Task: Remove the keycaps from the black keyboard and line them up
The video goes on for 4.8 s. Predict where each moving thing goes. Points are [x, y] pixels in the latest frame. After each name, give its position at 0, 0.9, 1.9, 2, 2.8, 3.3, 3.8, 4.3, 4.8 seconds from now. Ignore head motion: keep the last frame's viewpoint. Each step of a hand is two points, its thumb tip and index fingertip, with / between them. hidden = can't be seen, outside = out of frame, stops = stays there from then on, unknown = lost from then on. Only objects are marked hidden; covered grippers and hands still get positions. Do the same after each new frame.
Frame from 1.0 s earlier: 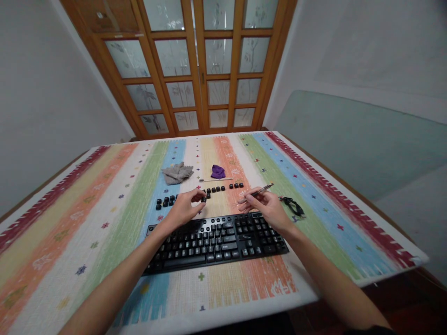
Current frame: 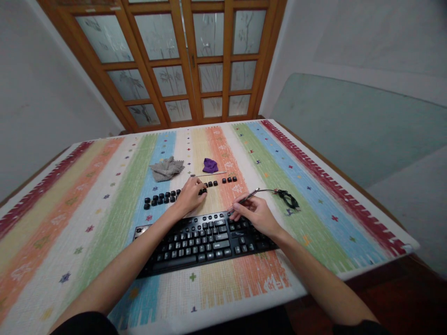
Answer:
keycap puller with black handle: [244, 199] [242, 201] [241, 201] [241, 201] [240, 203] [240, 203] [239, 204] [236, 203] [221, 213]
left hand: [204, 193]/[207, 191] [200, 181]/[200, 183] [200, 183]/[201, 184] [199, 183]/[201, 185] [200, 187]/[202, 184] [201, 175]/[201, 184] [200, 175]/[199, 184] [173, 203]/[178, 202] [206, 244]/[206, 228]
right hand: [232, 206]/[234, 208] [231, 207]/[233, 209] [230, 209]/[233, 211] [230, 209]/[233, 211] [229, 210]/[231, 212] [229, 210]/[231, 212] [228, 210]/[231, 213] [227, 211]/[227, 209] [214, 221]/[214, 218]

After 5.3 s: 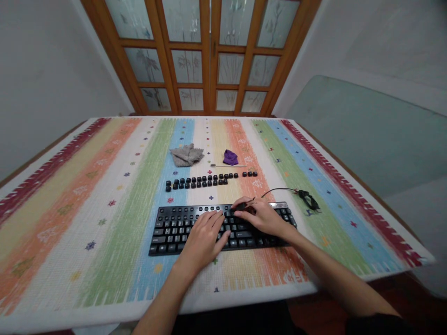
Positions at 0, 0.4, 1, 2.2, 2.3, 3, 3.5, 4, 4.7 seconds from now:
keycap puller with black handle: [241, 207] [237, 206] [236, 209] [238, 199] [241, 196] [255, 199] [265, 200] [266, 213] [270, 220]
black keycap: hidden hidden hidden [231, 216] [232, 215] [238, 213] [246, 214] [250, 221] [254, 228]
left hand: [227, 232]/[229, 218] [227, 231]/[228, 218] [231, 237]/[227, 218] [241, 259]/[230, 223] [236, 241]/[229, 219] [240, 220]/[238, 213] [247, 216]/[237, 213] [252, 223]/[240, 210] [257, 227]/[255, 221]
right hand: [234, 213]/[233, 212] [230, 213]/[229, 213] [230, 215]/[228, 214] [230, 209]/[233, 208] [232, 208]/[235, 206] [250, 201]/[247, 202] [260, 205]/[253, 202] [260, 221]/[253, 219] [263, 229]/[253, 223]

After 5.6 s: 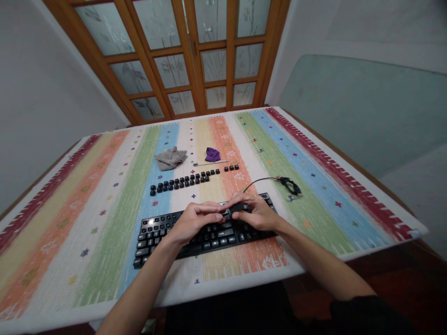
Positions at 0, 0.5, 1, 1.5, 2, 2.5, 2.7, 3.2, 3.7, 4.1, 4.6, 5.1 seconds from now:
keycap puller with black handle: [237, 207] [237, 202] [248, 191] [248, 190] [246, 196] [245, 197] [245, 197] [243, 195] [228, 204] [218, 209] [216, 191] [222, 190]
black keycap: [224, 216] [224, 210] [202, 182] [211, 175] stops
left hand: [224, 220]/[227, 213] [225, 210]/[228, 205] [210, 187]/[207, 183] [213, 180]/[216, 178] [210, 179]/[215, 177] [211, 180]/[215, 175] [211, 180]/[214, 176] [205, 175]/[206, 174] [199, 216]/[202, 217] [199, 219]/[204, 217] [204, 223]/[204, 218] [211, 214]/[206, 205]
right hand: [231, 217]/[224, 212] [233, 210]/[226, 207] [243, 198]/[239, 194] [243, 197]/[240, 194] [241, 202]/[237, 199] [240, 203]/[236, 201] [240, 204]/[236, 201] [234, 202]/[233, 199] [221, 211]/[219, 212] [215, 215]/[213, 214] [211, 204]/[213, 203] [214, 190]/[219, 195]

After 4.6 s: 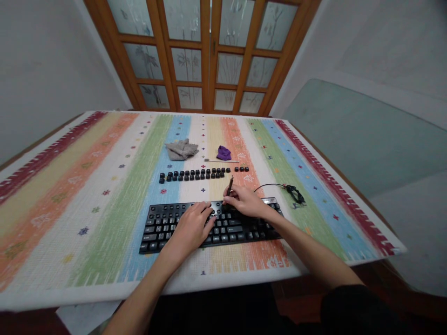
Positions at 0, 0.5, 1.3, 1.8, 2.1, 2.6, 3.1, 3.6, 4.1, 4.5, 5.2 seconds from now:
keycap puller with black handle: [230, 188] [239, 187] [251, 183] [253, 185] [263, 180] [272, 178] [270, 179] [271, 179] [270, 181] [269, 181] [249, 198]
black keycap: [226, 208] [225, 200] [233, 200] [234, 199] [229, 201] [222, 175] [227, 173] stops
left hand: [213, 217]/[214, 212] [225, 209]/[222, 199] [238, 206]/[233, 199] [240, 203]/[232, 196] [233, 205]/[232, 190] [227, 179]/[227, 178] [229, 177]/[232, 175] [228, 177]/[230, 177] [227, 176]/[229, 175] [227, 176]/[228, 174] [217, 209]/[218, 210]
right hand: [224, 199]/[225, 199] [233, 185]/[234, 192] [245, 184]/[242, 188] [247, 186]/[245, 189] [258, 180]/[255, 184] [267, 177]/[263, 183] [269, 177]/[265, 183] [268, 178]/[264, 184] [266, 179]/[263, 185] [265, 180]/[262, 186] [244, 203]/[239, 202]

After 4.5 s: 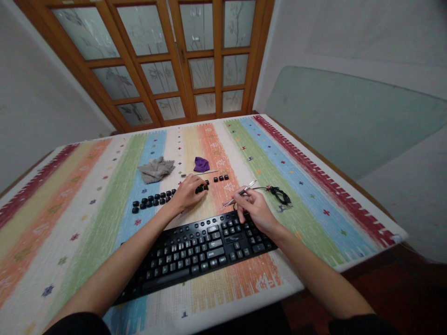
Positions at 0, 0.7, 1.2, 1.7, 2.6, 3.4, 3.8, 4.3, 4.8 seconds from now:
keycap puller with black handle: [241, 194] [225, 215] [220, 217] [220, 217] [228, 214] [233, 220] [233, 223] [231, 221] [227, 222]
left hand: [205, 190]/[206, 188] [193, 234]/[195, 234] [200, 241]/[202, 239] [208, 244]/[211, 238] stops
right hand: [234, 195]/[236, 199] [220, 222]/[215, 221] [217, 224]/[211, 226] [217, 224]/[211, 226] [217, 224]/[221, 219] [224, 229]/[224, 222] [226, 233]/[224, 222] [224, 232]/[220, 223] [219, 232]/[216, 224]

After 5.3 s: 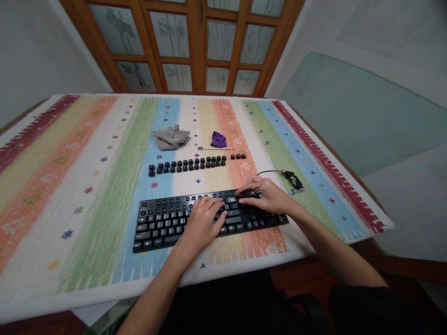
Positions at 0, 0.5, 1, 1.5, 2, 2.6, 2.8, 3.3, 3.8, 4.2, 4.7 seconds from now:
keycap puller with black handle: [247, 194] [253, 193] [252, 188] [245, 188] [242, 190] [242, 197] [244, 201] [248, 184] [252, 191] [247, 195] [247, 198]
right hand: [239, 201]/[236, 196] [245, 201]/[240, 196] [247, 197]/[240, 192] [237, 194]/[232, 196] [235, 196]/[231, 200] [235, 199]/[229, 201] [236, 203]/[230, 204] [246, 190]/[239, 184] [260, 191]/[250, 194] [265, 196]/[249, 195] [263, 196]/[249, 197]

